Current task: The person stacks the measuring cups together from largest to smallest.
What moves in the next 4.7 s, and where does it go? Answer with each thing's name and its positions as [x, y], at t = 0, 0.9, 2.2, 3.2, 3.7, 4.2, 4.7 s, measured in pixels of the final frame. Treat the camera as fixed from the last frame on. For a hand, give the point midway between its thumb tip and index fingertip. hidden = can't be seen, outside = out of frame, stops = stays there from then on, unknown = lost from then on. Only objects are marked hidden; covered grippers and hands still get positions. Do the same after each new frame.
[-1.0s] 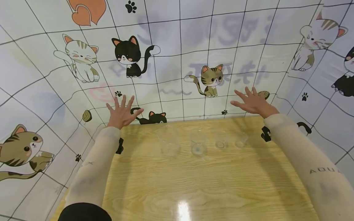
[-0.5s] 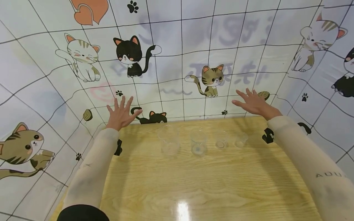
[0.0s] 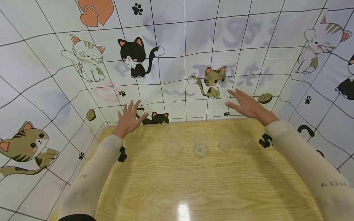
left hand: [145, 107] [149, 118] [157, 125] [167, 128] [169, 128] [169, 127] [171, 130]
right hand: [230, 97] [214, 107] [180, 128] [178, 130] [175, 133] [174, 135] [174, 135]

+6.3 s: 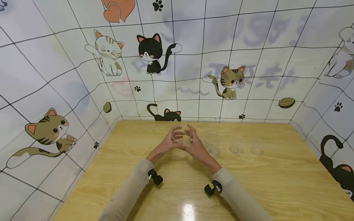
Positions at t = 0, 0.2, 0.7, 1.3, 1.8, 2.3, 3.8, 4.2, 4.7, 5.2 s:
large clear measuring cup: [183, 140] [182, 140] [182, 141] [182, 146] [183, 149] [184, 151] [184, 155] [184, 156] stops
left hand: [186, 135] [186, 135] [186, 138] [187, 144] [186, 146] [188, 146] [189, 150] [189, 151] [189, 153] [189, 155]
right hand: [186, 135] [186, 134] [185, 137] [185, 141] [185, 144] [186, 144] [185, 148] [185, 149] [185, 150] [186, 153]

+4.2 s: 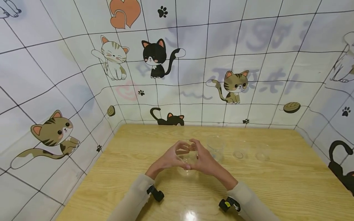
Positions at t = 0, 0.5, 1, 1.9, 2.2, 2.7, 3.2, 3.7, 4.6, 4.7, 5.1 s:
right hand: [188, 153] [188, 154] [189, 157] [194, 156] [196, 156] [198, 151] [203, 140] [208, 136] [215, 135] stops

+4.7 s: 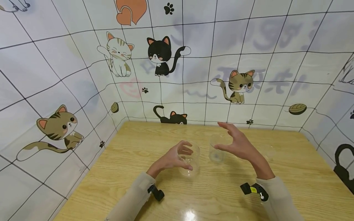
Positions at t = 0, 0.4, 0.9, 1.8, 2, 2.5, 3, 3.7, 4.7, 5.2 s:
right hand: [219, 135] [219, 137] [219, 139] [219, 141] [219, 142] stops

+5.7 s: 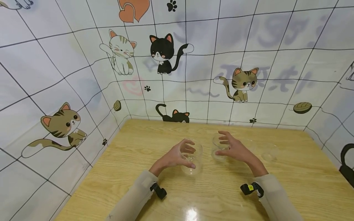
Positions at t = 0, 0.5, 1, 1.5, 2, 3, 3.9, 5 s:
medium clear measuring cup: [221, 147] [221, 147] [222, 147] [222, 146] [222, 146] [222, 145] [222, 143] [222, 139]
right hand: [219, 142] [219, 142] [220, 141] [220, 140] [220, 139] [221, 136] [220, 135] [220, 133]

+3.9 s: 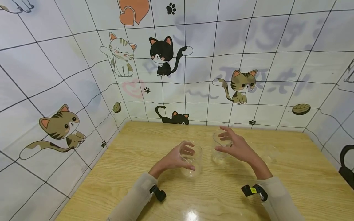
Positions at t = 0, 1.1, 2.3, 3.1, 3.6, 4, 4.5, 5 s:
medium clear measuring cup: [222, 144] [222, 140] [220, 138] [218, 138] [218, 138] [218, 137] [217, 137] [215, 139]
right hand: [220, 137] [219, 134] [218, 133] [216, 132] [216, 132] [217, 132] [216, 132] [213, 134]

